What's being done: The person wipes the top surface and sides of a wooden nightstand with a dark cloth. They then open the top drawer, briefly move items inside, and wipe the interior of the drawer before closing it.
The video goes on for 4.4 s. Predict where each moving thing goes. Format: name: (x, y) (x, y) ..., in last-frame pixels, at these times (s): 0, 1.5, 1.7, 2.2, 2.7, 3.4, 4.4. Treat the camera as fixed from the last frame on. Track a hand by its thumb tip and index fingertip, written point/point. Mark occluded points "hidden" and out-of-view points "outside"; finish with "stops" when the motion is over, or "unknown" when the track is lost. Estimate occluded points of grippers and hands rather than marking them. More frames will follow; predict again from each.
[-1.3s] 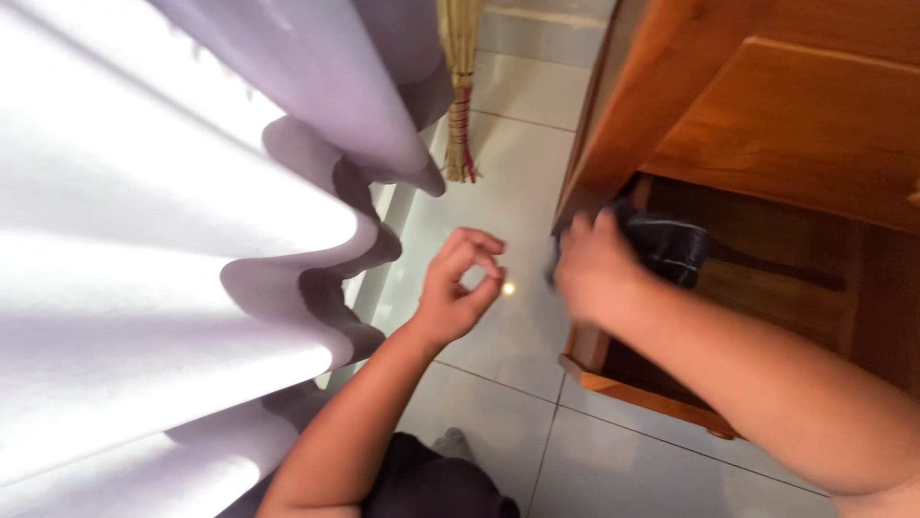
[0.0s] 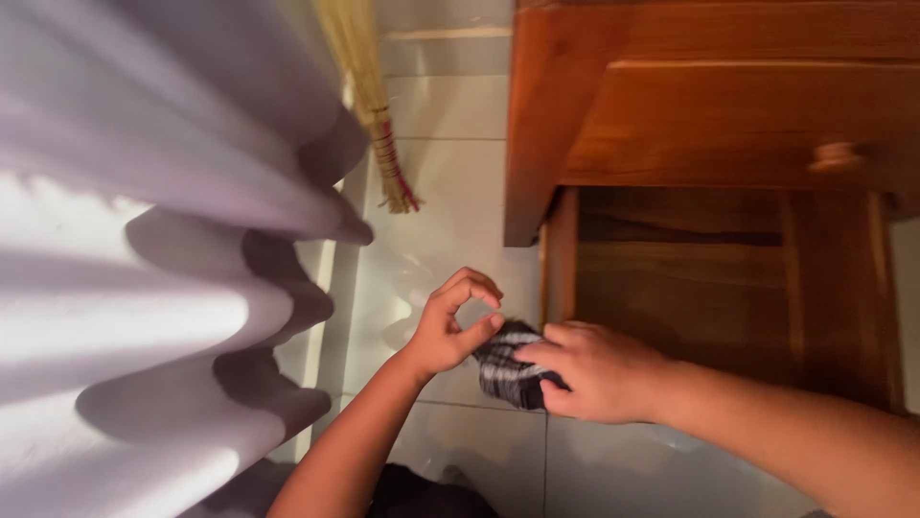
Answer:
dark plaid cloth: (513, 368) (824, 243) (747, 308) (655, 308) (674, 337) (854, 394) (815, 338)
wooden drawer with knob: (712, 295) (712, 295) (712, 295) (712, 295) (669, 276) (642, 281) (658, 260)
left hand: (499, 322)/(494, 310) (545, 383)/(546, 340) (540, 380)/(541, 341) (596, 378)/(588, 335) (592, 393)/(620, 330) (578, 359)/(603, 336) (596, 270)/(596, 225)
right hand: (561, 392)/(535, 361) (800, 262)/(777, 233) (747, 274)/(733, 258) (637, 338)/(617, 306) (706, 376)/(672, 355) (798, 401)/(816, 373) (830, 273)/(811, 298)

